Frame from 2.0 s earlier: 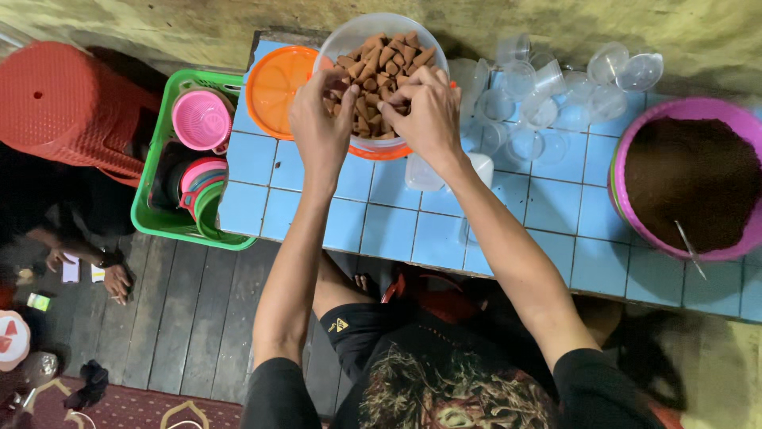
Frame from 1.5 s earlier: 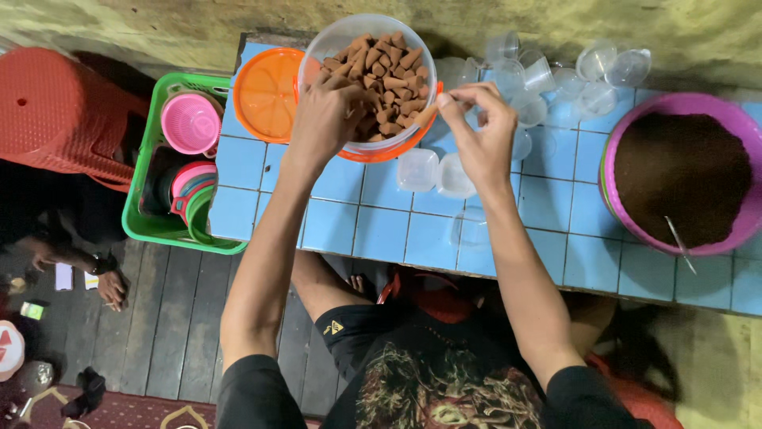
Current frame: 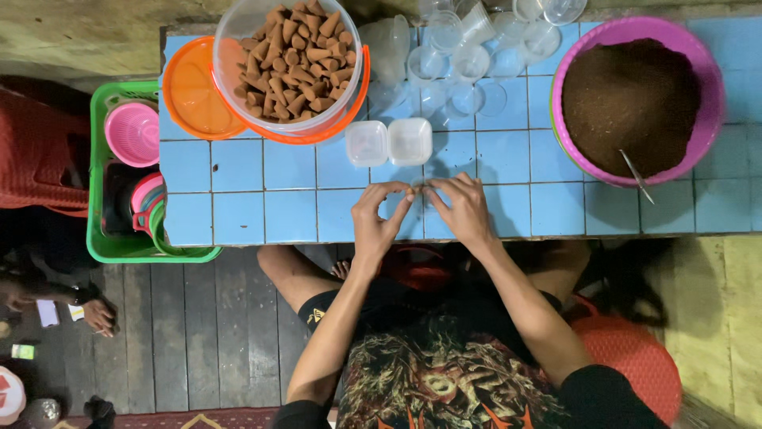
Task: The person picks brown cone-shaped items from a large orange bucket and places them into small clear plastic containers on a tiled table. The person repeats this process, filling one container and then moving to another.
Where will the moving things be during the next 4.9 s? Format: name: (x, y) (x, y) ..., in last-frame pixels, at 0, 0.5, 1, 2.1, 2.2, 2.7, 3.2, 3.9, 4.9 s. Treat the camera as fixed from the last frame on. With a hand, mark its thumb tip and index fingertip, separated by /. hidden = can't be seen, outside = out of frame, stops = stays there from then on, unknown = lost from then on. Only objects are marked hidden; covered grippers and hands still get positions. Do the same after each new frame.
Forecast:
brown cone: (419, 188) (438, 192) (420, 190) (414, 192) stops
brown cone: hidden hidden hidden hidden hidden hidden hidden (296, 162) (419, 191)
brown cone: hidden hidden hidden hidden hidden hidden hidden (317, 28) (429, 190)
left hand: (412, 193)/(411, 187) (441, 202)/(432, 180) (433, 221)/(414, 175) (295, 88)/(300, 74) (289, 72)/(298, 57) (285, 81)/(301, 63) (267, 73)/(275, 63) (298, 165)/(296, 162) (421, 209)/(418, 203)
right hand: (428, 189)/(427, 183) (444, 188)/(442, 184) (427, 187)/(426, 186) (423, 164)/(422, 163) (423, 160)/(420, 160) (397, 126)/(397, 133) (348, 40)/(340, 32) (337, 25)/(331, 15) (441, 195)/(440, 193)

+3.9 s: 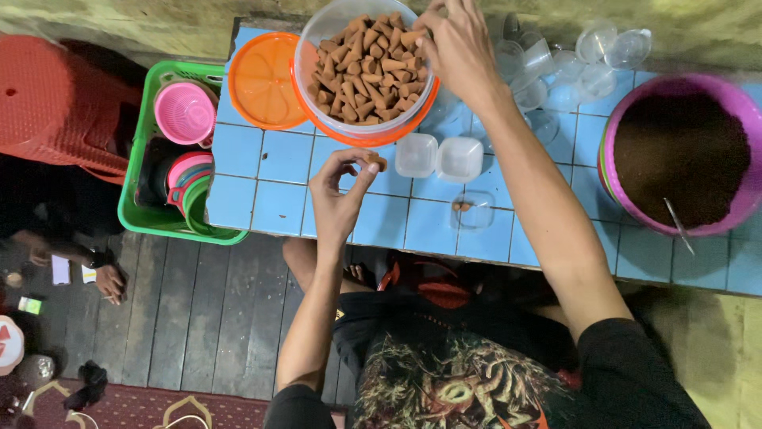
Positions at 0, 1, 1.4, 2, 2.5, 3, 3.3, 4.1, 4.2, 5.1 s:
brown cone: (376, 160) (460, 205) (458, 206) (456, 209) (454, 209) (452, 210) (457, 216) stops
brown cone: (413, 38) (477, 206) (474, 206) (474, 208) (469, 207) (464, 206) (468, 209) (474, 207) stops
brown cone: hidden hidden hidden hidden hidden hidden hidden (394, 65) (393, 67) (468, 123)
left hand: (375, 163)/(373, 160) (464, 223)/(463, 217) (458, 219)/(458, 212) (452, 213)/(454, 203) (454, 205)/(455, 202) (451, 209)/(451, 201) (443, 208)/(443, 196) (353, 92)/(355, 85) (346, 77)/(343, 62) (365, 41)/(355, 33)
right hand: (421, 37)/(418, 27) (486, 213)/(485, 211) (481, 211)/(483, 209) (477, 215)/(480, 212) (462, 220)/(465, 214) (462, 219)/(463, 214) (466, 221)/(469, 208) (405, 59)/(408, 50) (400, 61)/(411, 55) (476, 129)/(479, 124)

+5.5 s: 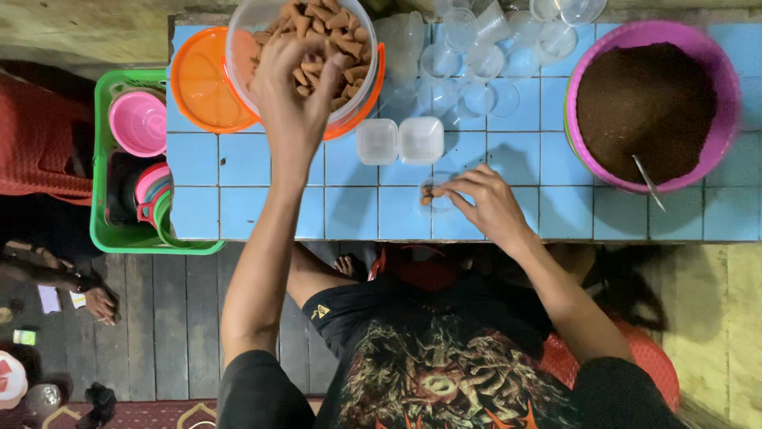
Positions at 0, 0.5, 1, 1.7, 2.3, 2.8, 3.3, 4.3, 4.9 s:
brown cone: (337, 60) (389, 176) (425, 200) (435, 196) stops
brown cone: hidden hidden hidden hidden hidden hidden hidden (333, 15) (421, 137)
left hand: (337, 55)/(330, 58) (394, 176)/(391, 167) (422, 206)/(413, 190) (447, 217)/(429, 178) (442, 221)/(423, 180) (417, 211)/(394, 174) (316, 138)/(295, 121) (293, 32)/(290, 9) (292, 3)/(279, 7)
right hand: (445, 194)/(435, 188) (442, 204)/(441, 202) (450, 200)/(445, 197) (459, 203)/(455, 195) (451, 200)/(453, 198) (451, 192)/(450, 179) (389, 123)/(382, 114) (337, 17)/(336, 13) (426, 138)/(423, 127)

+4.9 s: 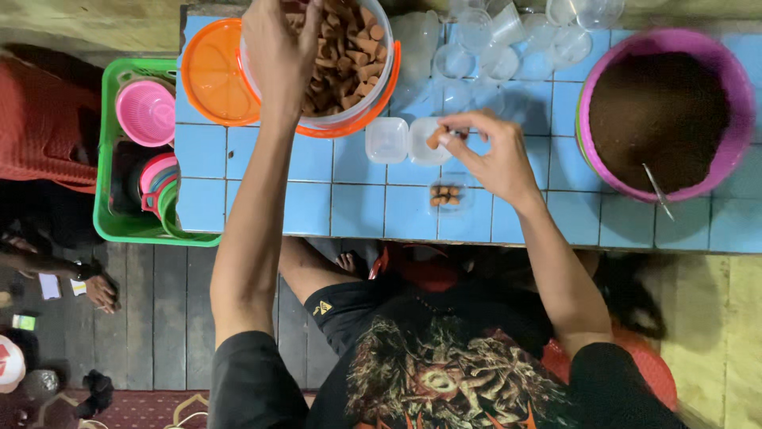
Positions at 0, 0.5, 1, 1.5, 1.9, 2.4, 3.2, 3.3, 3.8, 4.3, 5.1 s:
brown cone: (437, 137) (445, 196) (445, 193) (452, 200) (457, 202) (448, 198) stops
brown cone: hidden (403, 123) (422, 188) (441, 200) (448, 201) (443, 209) stops
brown cone: hidden hidden hidden hidden hidden hidden hidden hidden hidden (368, 47) (461, 184)
left hand: outside (401, 130)/(395, 124) (420, 195)/(416, 189) (437, 204)/(441, 194) (457, 211)/(453, 194) (444, 224)/(434, 179) (427, 207)/(414, 170) (411, 193)/(399, 160) (328, 118)/(323, 103) (307, 91)/(298, 76) (410, 180)/(412, 167)
right hand: (442, 138)/(440, 127) (445, 209)/(442, 208) (440, 210)/(440, 212) (452, 213)/(452, 188) (460, 211)/(454, 191) (451, 211)/(447, 206) (462, 193)/(456, 184) (461, 177)/(453, 169) (384, 61)/(380, 55) (372, 52)/(372, 33) (465, 188)/(462, 178)

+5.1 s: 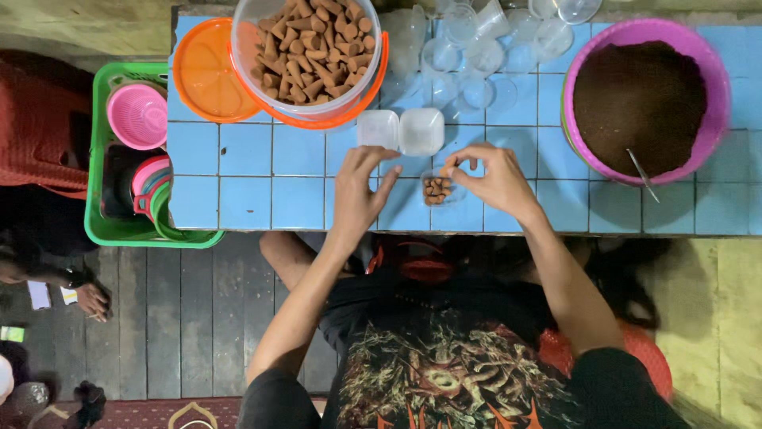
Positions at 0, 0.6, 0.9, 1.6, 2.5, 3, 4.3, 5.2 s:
brown cone: (448, 170) (449, 192) (448, 192) (446, 193) (439, 198) (445, 196) stops
left hand: (398, 166)/(399, 153) (433, 195)/(430, 189) (435, 194)/(439, 190) (433, 197)/(425, 184) (426, 199)/(429, 182) (427, 194)/(423, 171) (424, 187)/(423, 174) (297, 118)/(298, 146)
right hand: (452, 174)/(449, 164) (456, 201)/(454, 198) (456, 200)/(456, 196) (449, 204)/(456, 195) (447, 205)/(443, 203) (461, 194)/(450, 188) (463, 188)/(461, 174) (415, 80)/(418, 107)

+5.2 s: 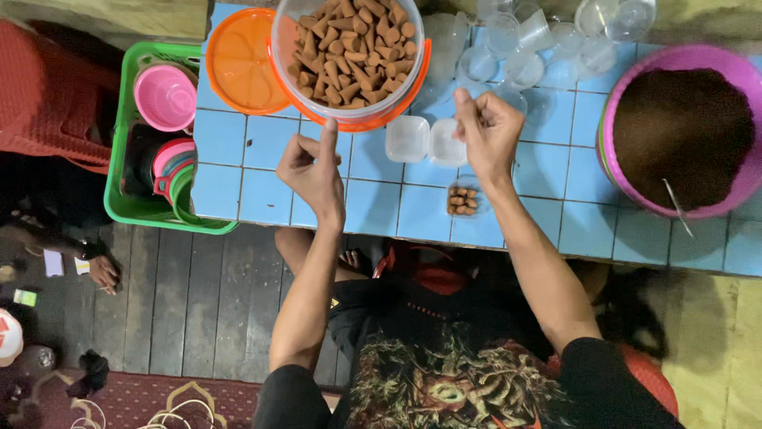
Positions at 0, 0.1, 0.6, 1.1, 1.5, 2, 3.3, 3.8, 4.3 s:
brown cone: hidden hidden (389, 53) (386, 39) (395, 49) (422, 63) (503, 149) (480, 195) (472, 198)
brown cone: hidden hidden hidden hidden hidden hidden (439, 158) (464, 195) (464, 198)
left hand: (335, 122)/(333, 150) (311, 105)/(292, 89) (333, 41)/(314, 35) (348, 66)/(329, 59) (341, 68)/(331, 53) (352, 81)/(352, 65) (439, 160)/(430, 156) (464, 192)/(468, 186) (467, 190)/(466, 189)
right hand: (460, 93)/(459, 120) (441, 73)/(461, 32) (386, 55)/(395, 40) (402, 48)/(400, 35) (405, 61)/(409, 46) (433, 75)/(435, 59) (511, 154)/(526, 139) (485, 192)/(488, 186) (477, 192)/(477, 189)

